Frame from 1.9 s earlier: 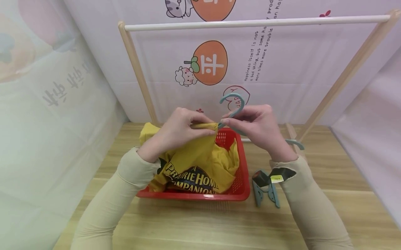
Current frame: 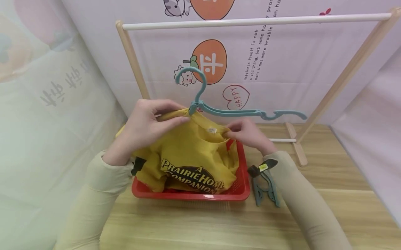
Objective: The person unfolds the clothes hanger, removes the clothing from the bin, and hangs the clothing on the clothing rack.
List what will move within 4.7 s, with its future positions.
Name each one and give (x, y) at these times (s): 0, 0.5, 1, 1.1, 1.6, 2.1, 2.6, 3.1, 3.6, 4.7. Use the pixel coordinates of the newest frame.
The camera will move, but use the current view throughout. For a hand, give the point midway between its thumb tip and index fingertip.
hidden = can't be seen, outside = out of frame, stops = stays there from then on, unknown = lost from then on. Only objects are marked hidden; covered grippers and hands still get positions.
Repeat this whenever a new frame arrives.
yellow printed T-shirt: (187, 154) (192, 152) (194, 150) (194, 150) (195, 150) (196, 149) (196, 152) (198, 150) (200, 146) (199, 144)
teal folding hanger: (197, 103) (180, 112) (181, 110) (182, 109) (190, 108) (184, 104) (202, 107) (202, 100) (223, 90) (210, 80)
left hand: (192, 118) (175, 124) (174, 121) (176, 121) (185, 119) (180, 117) (194, 118) (182, 115) (162, 110) (161, 102)
right hand: (228, 134) (260, 123) (262, 118) (260, 116) (244, 113) (250, 114) (229, 116) (239, 116) (255, 110) (271, 109)

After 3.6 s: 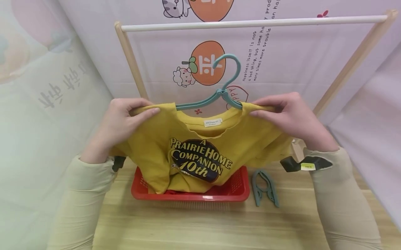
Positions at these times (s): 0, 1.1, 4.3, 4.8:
yellow printed T-shirt: (199, 147) (199, 145) (310, 121) (307, 119)
teal folding hanger: (222, 92) (210, 82) hidden (353, 49)
left hand: (161, 111) (161, 104) (237, 109) (225, 98)
right hand: (254, 111) (270, 110) unknown

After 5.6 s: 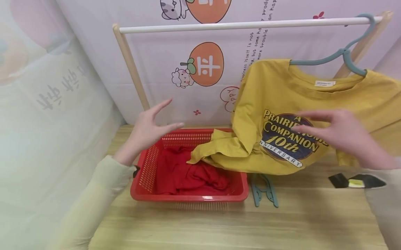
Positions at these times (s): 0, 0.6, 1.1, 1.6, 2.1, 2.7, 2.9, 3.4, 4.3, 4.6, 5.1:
yellow printed T-shirt: (300, 117) (300, 117) (300, 117) (300, 117) (304, 113) (322, 116) (321, 118) (318, 116) (309, 116) stops
left hand: (182, 111) (158, 164) (154, 173) unknown
right hand: (301, 122) (257, 159) (249, 163) (258, 155) (297, 127) (324, 143) (318, 154) (288, 144) (265, 136) (273, 157) (263, 154)

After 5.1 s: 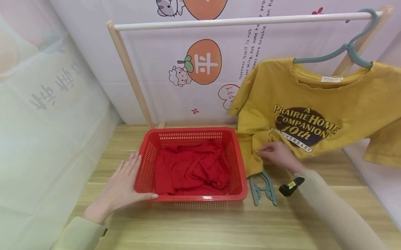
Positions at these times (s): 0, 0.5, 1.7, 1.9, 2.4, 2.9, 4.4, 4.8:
teal folding hanger: (263, 188) (263, 188) (263, 188) (263, 188) (263, 189) (263, 191) (271, 168) (254, 148)
right hand: (262, 153) (261, 148) (305, 177) (296, 178) (274, 187) (273, 189) (284, 168) (267, 148)

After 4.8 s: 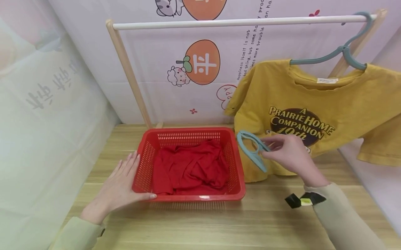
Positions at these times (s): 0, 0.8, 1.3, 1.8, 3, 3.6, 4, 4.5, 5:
teal folding hanger: (253, 148) (228, 146) (213, 155) (203, 155) (198, 160) (202, 138) (202, 135) (197, 122) (200, 118)
right hand: (265, 148) (242, 145) (226, 154) (214, 153) (212, 144) (239, 122) (242, 121) (243, 123) (235, 130)

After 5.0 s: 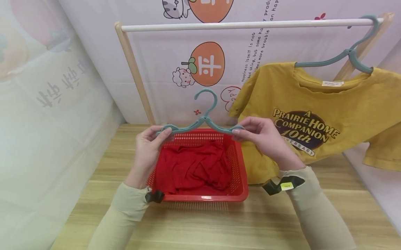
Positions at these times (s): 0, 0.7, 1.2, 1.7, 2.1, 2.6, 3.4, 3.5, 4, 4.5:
teal folding hanger: (204, 119) (209, 124) (201, 118) (198, 114) (195, 110) (195, 113) (196, 115) (195, 114) (193, 108) (193, 109)
left hand: (172, 129) (178, 132) (171, 128) (166, 124) stops
right hand: (239, 131) (239, 138) (244, 124) (252, 119) (257, 117) (261, 116) (263, 122) (264, 121) (269, 118) (264, 117)

